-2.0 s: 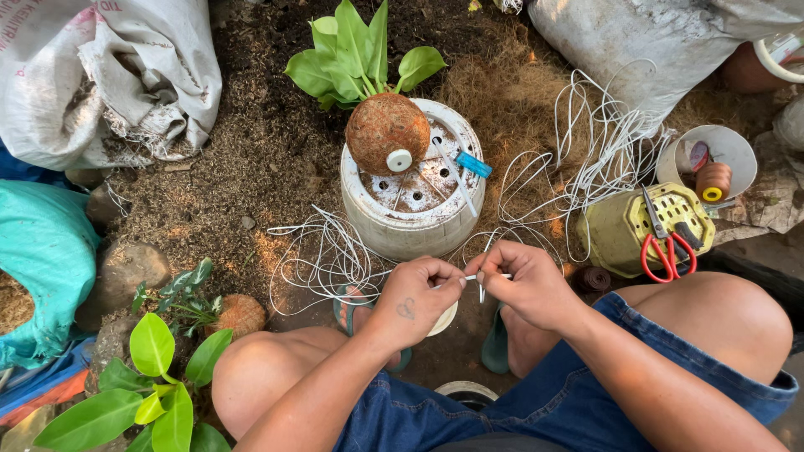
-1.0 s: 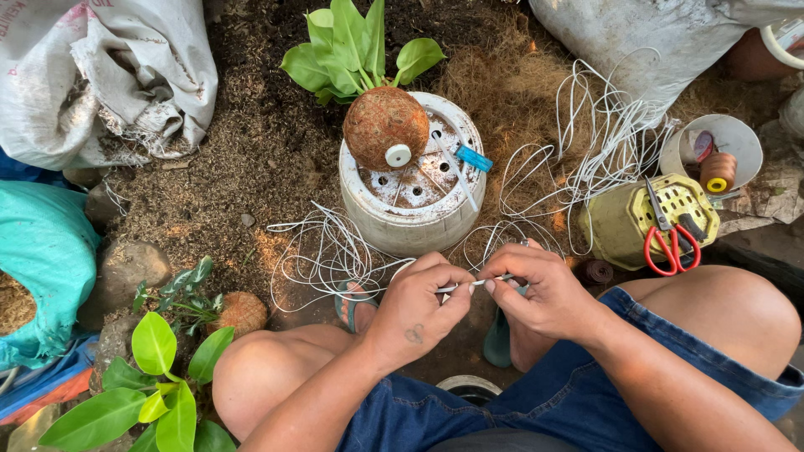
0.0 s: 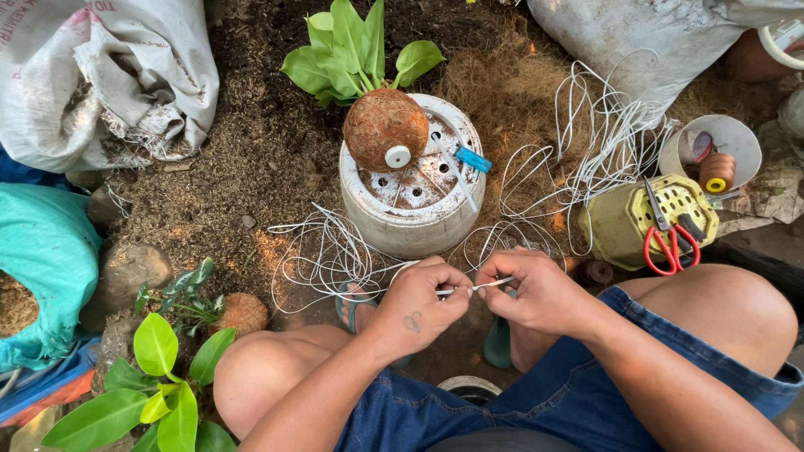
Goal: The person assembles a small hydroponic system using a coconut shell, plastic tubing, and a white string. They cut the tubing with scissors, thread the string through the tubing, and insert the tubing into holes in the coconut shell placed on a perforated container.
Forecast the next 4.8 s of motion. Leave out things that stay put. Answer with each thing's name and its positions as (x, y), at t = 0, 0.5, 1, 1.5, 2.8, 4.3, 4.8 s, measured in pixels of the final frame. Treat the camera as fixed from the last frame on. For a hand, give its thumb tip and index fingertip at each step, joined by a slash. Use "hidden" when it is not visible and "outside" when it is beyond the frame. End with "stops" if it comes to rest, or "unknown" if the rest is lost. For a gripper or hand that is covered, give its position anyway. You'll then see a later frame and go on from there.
left hand: (469, 294)/(469, 291) (467, 296)/(468, 292) (467, 296)/(466, 293) (459, 290)/(456, 282) (471, 286)/(475, 273) (461, 296)/(462, 286) (467, 288)/(464, 285)

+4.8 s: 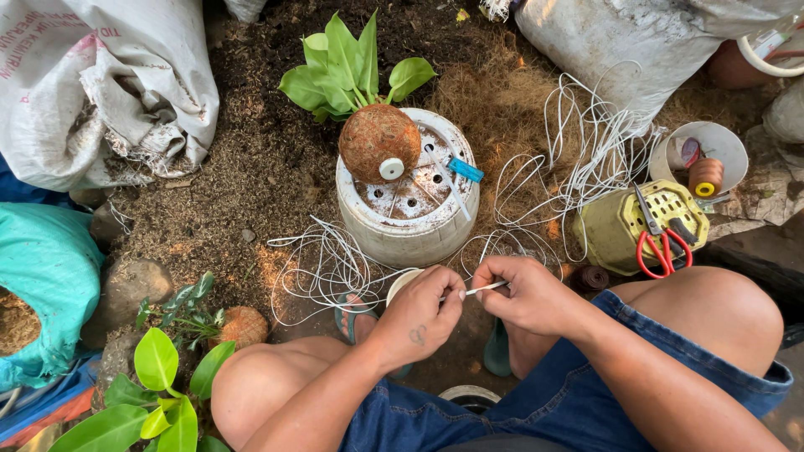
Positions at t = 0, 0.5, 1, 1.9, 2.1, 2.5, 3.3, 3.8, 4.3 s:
short white string piece: (477, 290) (478, 298) (462, 298) (460, 296) (465, 294) (462, 297) (460, 294) (476, 300) (470, 333)
left hand: (459, 296)/(457, 293) (459, 301)/(456, 301) (454, 295)/(453, 294) (459, 296)/(450, 298) (455, 292)/(452, 293) (456, 297)/(453, 299) (451, 291)/(443, 289) (457, 298)/(448, 301) (484, 345)/(468, 334)
right hand: (484, 297)/(482, 294) (487, 279)/(493, 279) (467, 303)/(469, 302) (471, 296)/(473, 296) (475, 290)/(472, 293) (469, 304)/(474, 302) (467, 293)/(468, 295) (488, 267)/(494, 277) (527, 166)/(521, 169)

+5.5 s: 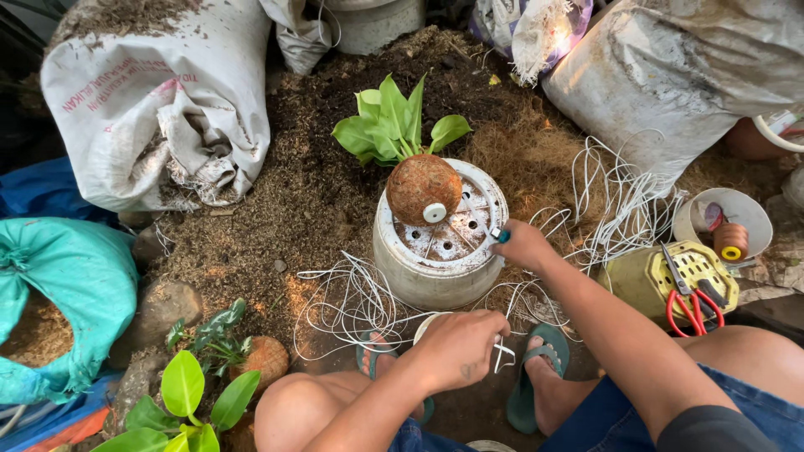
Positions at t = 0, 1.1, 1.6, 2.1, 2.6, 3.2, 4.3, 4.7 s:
short white string piece: (500, 350) (497, 283) (490, 271) (496, 270) (492, 274) (486, 271) (488, 274) (490, 278)
blue lighter: (501, 235) (598, 221) (550, 265) (540, 261) (536, 266) (535, 266) (533, 267) (562, 239)
translucent white plastic stick: (477, 232) (450, 244) (434, 234) (430, 233) (429, 240) stops
left hand: (494, 338)/(504, 332) (477, 248)/(480, 244) (463, 234)/(464, 228) (468, 237)/(468, 228) (468, 241)/(468, 231) stops
right hand: (493, 252)/(502, 244) (571, 220)/(560, 208) (549, 233)/(526, 263) (538, 238)/(519, 262) (533, 238)/(514, 263) (532, 238)/(511, 263) (531, 238)/(510, 265) (575, 214)/(536, 225)

